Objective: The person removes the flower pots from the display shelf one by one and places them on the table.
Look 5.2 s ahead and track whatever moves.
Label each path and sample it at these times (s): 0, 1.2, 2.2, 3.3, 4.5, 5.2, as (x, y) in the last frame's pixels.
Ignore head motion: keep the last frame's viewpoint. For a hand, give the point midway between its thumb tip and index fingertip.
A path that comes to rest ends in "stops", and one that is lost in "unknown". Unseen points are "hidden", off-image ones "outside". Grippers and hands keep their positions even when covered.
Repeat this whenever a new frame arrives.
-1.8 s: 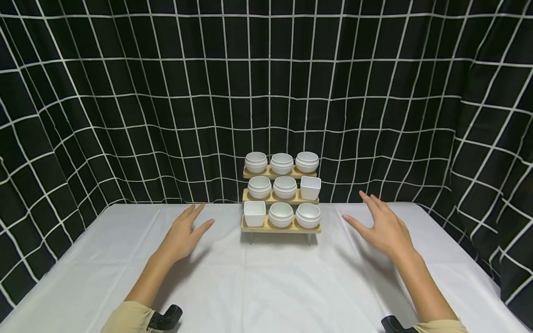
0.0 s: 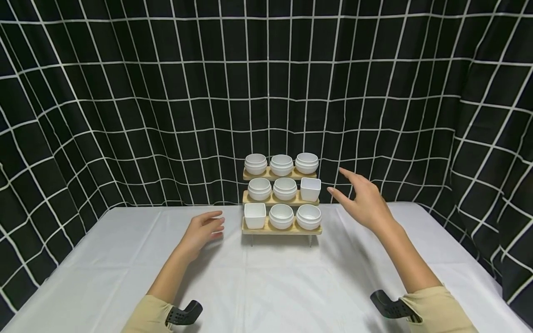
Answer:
left hand: (238, 212) (251, 215) (256, 221) stops
right hand: (340, 177) (327, 163) (314, 161) (301, 158) (278, 152) (269, 150)

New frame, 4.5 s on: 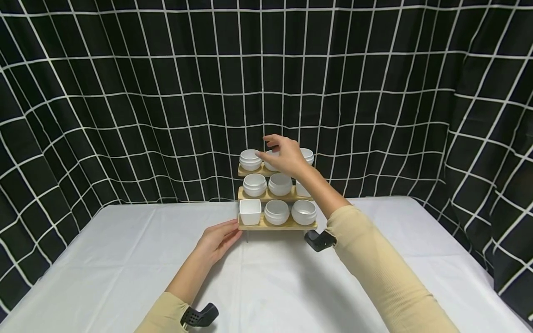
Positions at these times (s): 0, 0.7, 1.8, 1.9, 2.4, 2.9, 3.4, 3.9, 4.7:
round white ceramic flower pot: (251, 160) (251, 160) (251, 160) (251, 160) (251, 160) (251, 157) (254, 150) (258, 144) (263, 145)
right hand: (273, 148) (264, 146) (259, 152) (259, 153) (259, 157) (260, 157) (263, 150) (265, 144) (271, 145)

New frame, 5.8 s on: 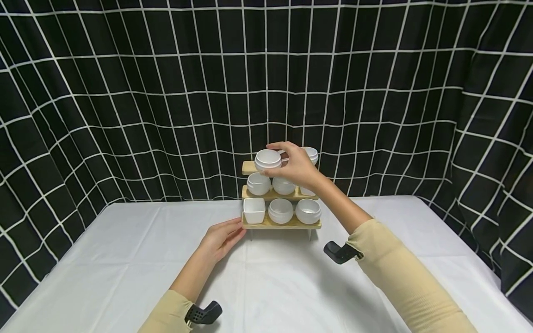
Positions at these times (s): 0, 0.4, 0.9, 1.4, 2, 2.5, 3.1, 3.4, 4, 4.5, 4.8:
round white ceramic flower pot: (268, 162) (268, 175) (270, 189) (271, 198) (268, 210) (269, 220) (265, 230) (264, 237) (263, 245) (262, 252) (260, 252)
right hand: (277, 162) (278, 172) (279, 185) (280, 194) (277, 205) (278, 214) (275, 223) (273, 228) (273, 237) (273, 244) (271, 244)

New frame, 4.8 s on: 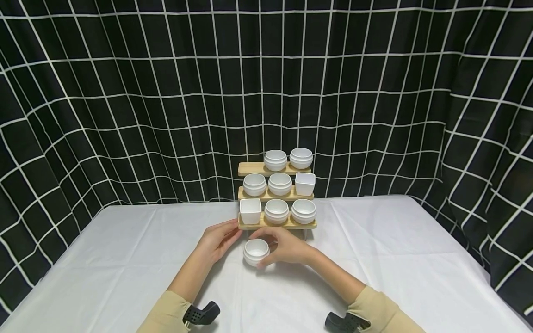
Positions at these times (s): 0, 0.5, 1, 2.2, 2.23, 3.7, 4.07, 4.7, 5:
right hand: (267, 244) (265, 244) (265, 244) (269, 237) (269, 237) (276, 223) (280, 218) (290, 206) (293, 203)

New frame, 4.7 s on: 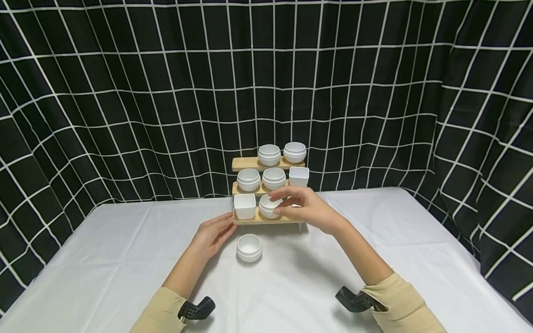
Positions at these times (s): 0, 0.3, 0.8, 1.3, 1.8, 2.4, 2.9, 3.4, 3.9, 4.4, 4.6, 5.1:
right hand: (284, 201) (287, 197) (287, 195) (287, 187) (288, 178) (286, 167) (286, 160) (287, 157) (287, 149) (288, 143) (287, 142) (284, 140)

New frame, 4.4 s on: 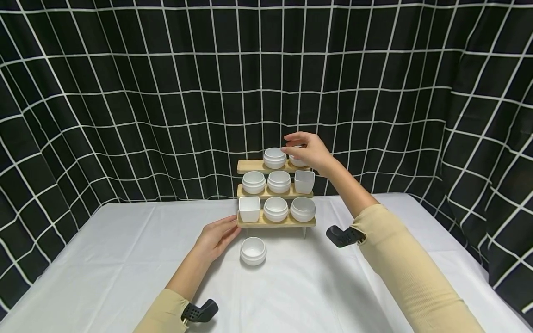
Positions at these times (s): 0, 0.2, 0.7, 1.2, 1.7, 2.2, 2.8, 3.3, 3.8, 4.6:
right hand: (294, 147) (292, 145) (290, 143) (286, 145) (284, 147) (281, 150) (279, 153) (277, 155) (277, 155) (279, 149)

